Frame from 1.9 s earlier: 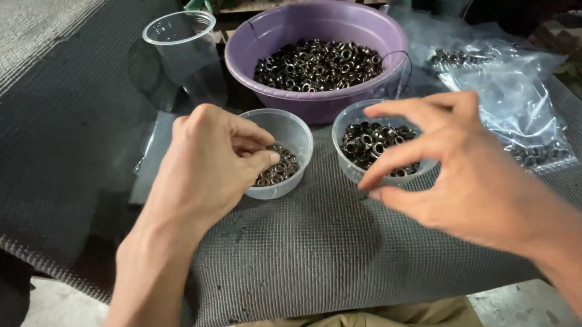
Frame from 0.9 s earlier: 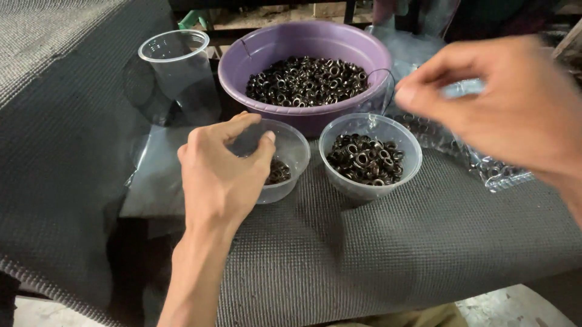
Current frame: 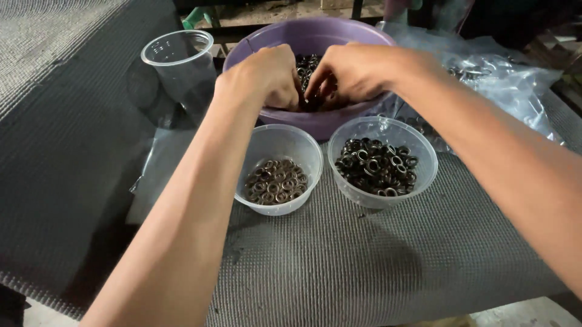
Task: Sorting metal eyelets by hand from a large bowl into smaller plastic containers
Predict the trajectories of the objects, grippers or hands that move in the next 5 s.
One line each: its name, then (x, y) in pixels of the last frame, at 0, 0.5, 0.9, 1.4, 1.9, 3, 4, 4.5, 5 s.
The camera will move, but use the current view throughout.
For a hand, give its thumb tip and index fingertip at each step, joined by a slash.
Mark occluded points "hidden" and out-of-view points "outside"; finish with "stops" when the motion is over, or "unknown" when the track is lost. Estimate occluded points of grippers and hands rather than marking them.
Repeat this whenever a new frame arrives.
small bunch of metal eyelets: hidden (305, 92) (285, 54) (293, 55) (294, 64) (261, 132) (257, 141) (264, 126) (255, 145)
small bunch of metal eyelets: hidden hidden hidden (304, 59) (306, 62) (280, 131) (314, 124) (291, 125) (296, 136)
left hand: (287, 109)/(304, 99) (299, 100)/(305, 88) (288, 54)/(281, 49) (296, 54)/(290, 52) (300, 62)/(292, 68) (262, 134)/(262, 135) (257, 152)/(259, 154) (278, 139)/(268, 139) (268, 147)/(251, 134)
right hand: (339, 101)/(305, 103) (317, 96)/(313, 97) (317, 67)/(307, 66) (304, 63)/(301, 54) (306, 70)/(303, 56) (282, 140)/(280, 133) (316, 131)/(312, 126) (290, 135)/(290, 129) (291, 157)/(295, 141)

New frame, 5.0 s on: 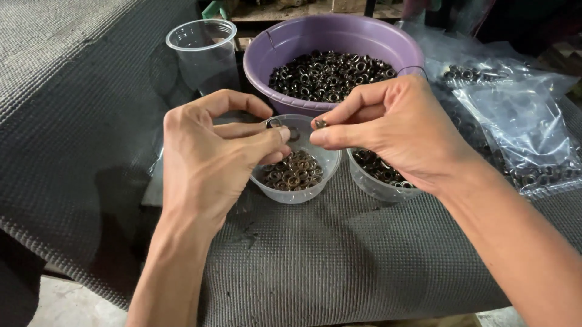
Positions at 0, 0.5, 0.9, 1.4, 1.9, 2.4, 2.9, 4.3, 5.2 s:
small bunch of metal eyelets: (280, 129) (280, 124) (304, 118) (352, 122) (402, 120) (393, 117) hidden hidden hidden
small bunch of metal eyelets: (320, 124) (321, 123) (345, 123) (374, 122) (403, 122) (395, 118) (400, 117) hidden hidden
left hand: (293, 132)/(277, 119) (291, 130)/(286, 119) (314, 124)/(303, 117) (367, 131)/(360, 121) (424, 126)/(424, 110) (404, 130)/(403, 117) (382, 117)/(393, 117) (312, 94)/(316, 83) (320, 40)/(321, 33)
right hand: (314, 144)/(318, 129) (311, 138)/(320, 135) (313, 132)/(317, 130) (382, 134)/(377, 117) (401, 136)/(399, 117) (396, 126)/(384, 106) (406, 120)/(401, 106) (359, 97)/(337, 104) (363, 27)/(358, 21)

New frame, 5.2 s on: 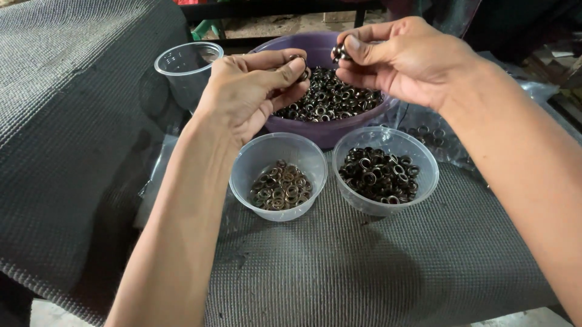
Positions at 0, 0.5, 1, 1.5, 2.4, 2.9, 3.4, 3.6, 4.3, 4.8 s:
small bunch of dark metal eyelets: (299, 67) (321, 63) (317, 64) (312, 67) (308, 64) (319, 65) (348, 92) (327, 98) (334, 106) (336, 107)
small bunch of dark metal eyelets: (340, 53) (334, 55) (334, 65) (343, 54) (335, 56) (347, 53) (416, 121) (407, 128) stops
left hand: (303, 64)/(304, 56) (326, 64)/(323, 54) (325, 64)/(318, 62) (320, 72)/(314, 67) (316, 67)/(309, 57) (320, 71)/(321, 60) (355, 98)/(351, 85) (337, 103)/(333, 89) (342, 111)/(340, 98) (344, 112)/(340, 99)
right hand: (343, 49)/(339, 44) (336, 52)/(335, 46) (334, 62)/(329, 58) (336, 57)/(332, 51) (335, 63)/(330, 50) (341, 65)/(336, 54) (408, 134)/(405, 126) (410, 145)/(391, 122) (398, 132)/(405, 101) (395, 141)/(402, 106)

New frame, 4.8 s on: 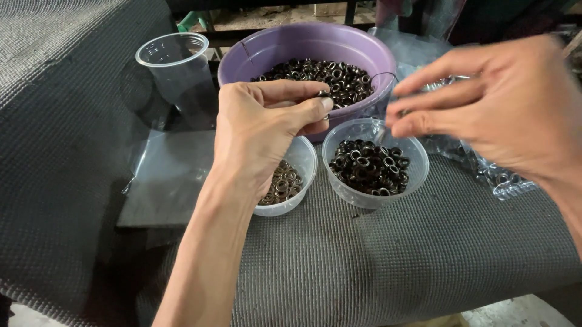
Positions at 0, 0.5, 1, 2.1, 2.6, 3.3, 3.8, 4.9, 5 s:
small bunch of dark metal eyelets: (325, 96) (339, 101) (355, 110) (348, 107) (354, 91) (362, 112) (373, 130) hidden hidden
small bunch of dark metal eyelets: (397, 116) (399, 118) hidden (362, 105) (375, 98) (398, 98) (397, 116) hidden hidden
left hand: (333, 102)/(328, 89) (349, 105)/(344, 91) (363, 116)/(358, 98) (357, 113)/(356, 90) (354, 95)/(356, 83) (354, 92)/(375, 110) (376, 116)/(372, 119) (284, 107)/(285, 78) (286, 105)/(290, 81)
right hand: (385, 131)/(392, 95) (389, 123)/(411, 110) (374, 113)/(373, 85) (360, 112)/(358, 99) (375, 115)/(373, 89) (402, 113)/(397, 89) (394, 132)/(398, 112) (335, 103)/(306, 108) (331, 104)/(316, 113)

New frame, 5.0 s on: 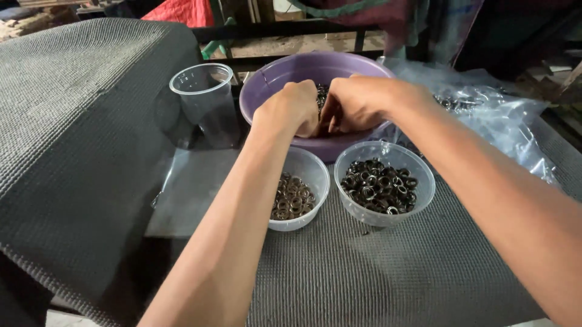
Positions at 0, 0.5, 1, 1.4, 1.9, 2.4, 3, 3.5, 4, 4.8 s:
pinch of metal eyelets and washers: hidden hidden (303, 87) (297, 80) (289, 78) (293, 79) (286, 78) (297, 76) (300, 87) (288, 78)
left hand: (303, 128)/(306, 106) (317, 129)/(321, 114) (308, 93)/(304, 89) (304, 85)/(297, 84) (297, 83)/(291, 79) (303, 85)/(298, 82) (289, 81)/(285, 76) (303, 85)/(300, 75) (304, 95)/(302, 87) (287, 76)/(288, 75)
right hand: (344, 128)/(330, 135) (331, 124)/(327, 118) (309, 102)/(307, 95) (320, 105)/(317, 100) (297, 96)/(292, 83) (307, 92)/(307, 84) (312, 121)/(306, 114) (304, 90)/(305, 85) (304, 95)/(302, 90) (311, 93)/(310, 95)

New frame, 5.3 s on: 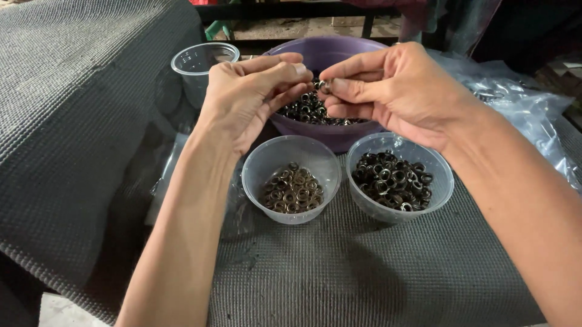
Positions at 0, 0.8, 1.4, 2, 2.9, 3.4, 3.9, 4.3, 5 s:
pinch of metal eyelets and washers: (306, 73) hidden hidden hidden (371, 92) (380, 91) hidden hidden hidden
pinch of metal eyelets and washers: (324, 86) (303, 127) (295, 151) hidden hidden (389, 88) hidden hidden hidden
left hand: (305, 68)/(303, 62) (309, 71)/(307, 68) (306, 72)/(304, 67) (306, 71)/(304, 69) (370, 101)/(374, 89) (376, 91)/(382, 86) (399, 152)/(396, 134) (341, 94)/(335, 87) (300, 116)/(312, 108)
right hand: (331, 88)/(320, 79) (303, 127)/(305, 130) (294, 168)/(291, 139) (290, 163)/(286, 154) (358, 116)/(363, 83) (388, 96)/(387, 84) (421, 138)/(423, 125) (401, 97)/(403, 104) (345, 123)/(333, 125)

